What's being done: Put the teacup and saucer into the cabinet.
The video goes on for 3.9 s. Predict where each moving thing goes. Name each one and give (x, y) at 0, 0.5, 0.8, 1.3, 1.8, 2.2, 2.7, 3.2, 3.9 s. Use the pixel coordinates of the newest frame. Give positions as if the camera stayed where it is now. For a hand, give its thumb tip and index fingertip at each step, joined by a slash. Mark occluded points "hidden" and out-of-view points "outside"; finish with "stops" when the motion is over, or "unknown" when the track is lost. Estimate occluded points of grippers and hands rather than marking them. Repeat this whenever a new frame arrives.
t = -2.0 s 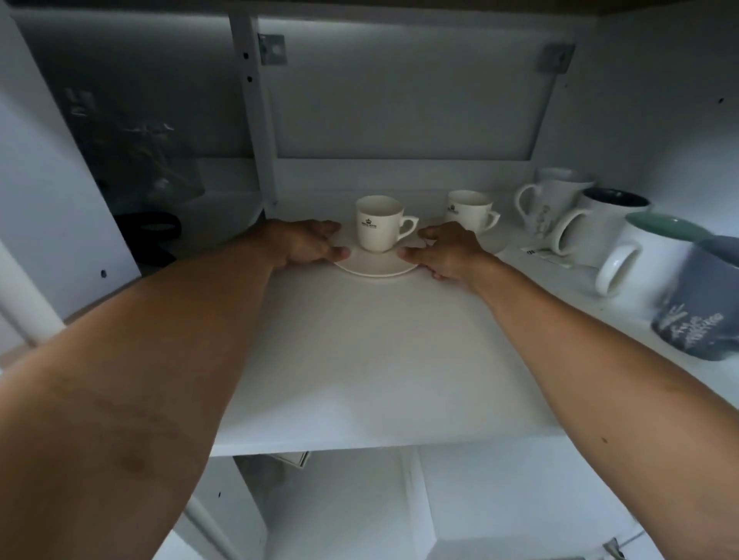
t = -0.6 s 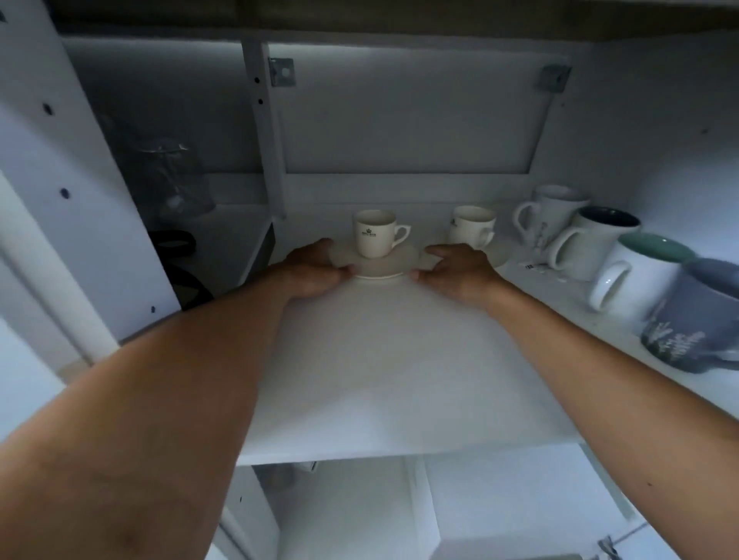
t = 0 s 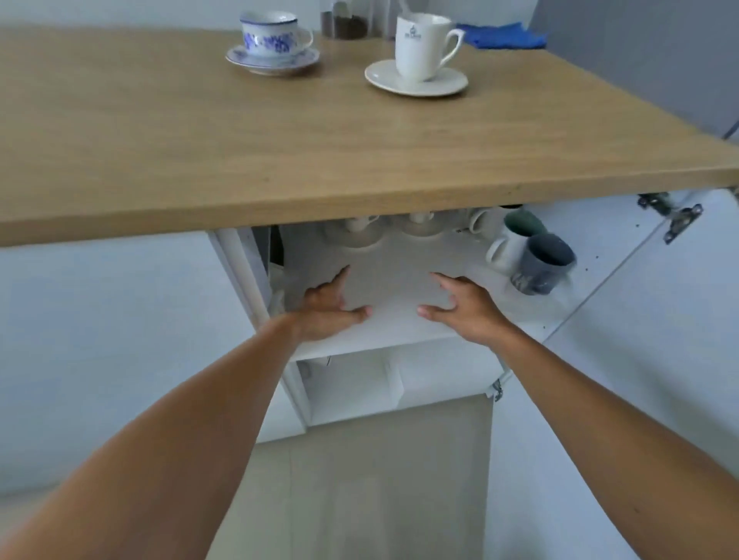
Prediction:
white teacup and saucer: (419, 60) (419, 60) (419, 60) (419, 60) (424, 62) (418, 55) (401, 25) (371, 14) (475, 306)
left hand: (373, 306)/(347, 262) (433, 246)/(407, 158) (439, 59)/outside (397, 69)/(373, 33) (406, 81)/(384, 53) (402, 71)/(380, 48) (384, 39)/(369, 15) (325, 56)/(319, 28) (423, 374)/(416, 258)
right hand: (418, 310)/(433, 274) (528, 264)/(543, 190) (547, 90)/(567, 41) (470, 75)/(482, 52) (446, 81)/(444, 65) (436, 76)/(433, 61) (418, 59)/(417, 39) (404, 83)/(404, 35) (510, 393)/(539, 275)

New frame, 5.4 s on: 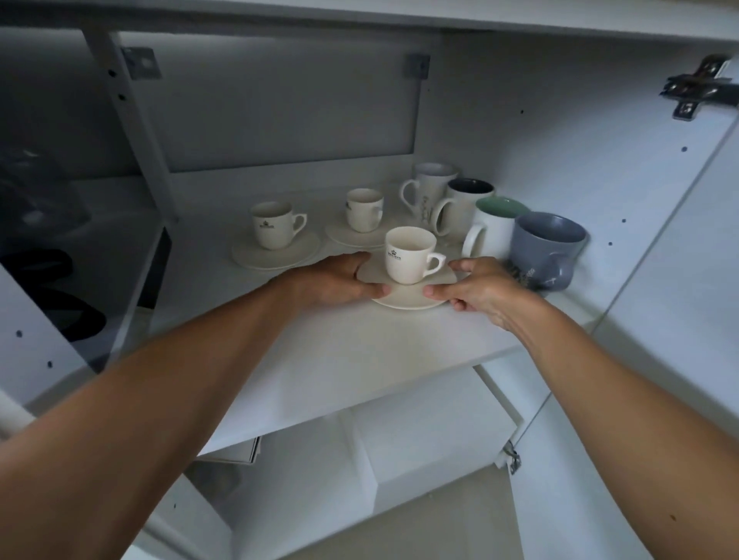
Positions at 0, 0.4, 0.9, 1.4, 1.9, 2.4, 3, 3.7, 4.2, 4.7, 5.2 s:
left hand: (393, 287)/(384, 252) (391, 283)/(379, 247) (394, 275)/(381, 246) (358, 312)/(329, 257) unknown
right hand: (420, 294)/(448, 266) (419, 291)/(446, 264) (426, 278)/(456, 270) (422, 314)/(452, 261) (683, 359)/(613, 197) unknown

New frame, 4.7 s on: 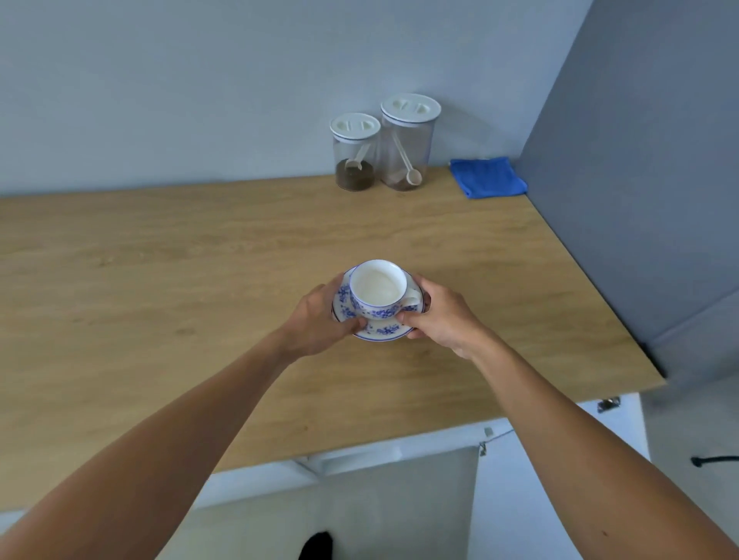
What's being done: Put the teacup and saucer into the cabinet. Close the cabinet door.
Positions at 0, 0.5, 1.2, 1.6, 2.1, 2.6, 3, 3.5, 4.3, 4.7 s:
blue floral teacup and saucer: (378, 299) (418, 418) outside (390, 478) (387, 405) (380, 379) (380, 372) (380, 385) stops
left hand: (365, 321)/(361, 272) (395, 451)/(394, 380) outside/(361, 541) (380, 504)/(376, 455) (382, 431)/(374, 393) (376, 397)/(362, 366) (375, 389)/(362, 360) (375, 404)/(359, 373) outside/(335, 492) outside
right hand: (400, 318)/(394, 280) (440, 444)/(440, 394) outside/(425, 530) (405, 498)/(410, 459) (396, 417)/(401, 405) (391, 390)/(395, 375) (392, 383)/(395, 367) (402, 403)/(413, 374) outside/(486, 514) outside

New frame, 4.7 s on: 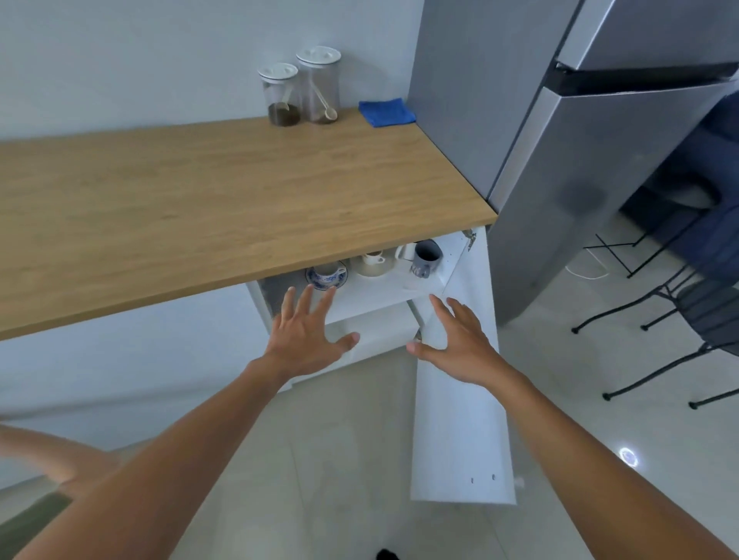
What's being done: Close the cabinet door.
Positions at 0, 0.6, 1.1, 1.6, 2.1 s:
white cabinet door: (462, 398) (462, 398) (458, 367) (408, 330) (380, 301)
left hand: (358, 335)/(329, 286) (452, 399)/(424, 344) (467, 446)/(439, 382) (341, 406)/(323, 377) (269, 337)/(267, 339)
right hand: (408, 342)/(433, 293) (520, 456)/(505, 440) (488, 467)/(469, 432) (360, 421)/(372, 382) (292, 352)/(291, 343)

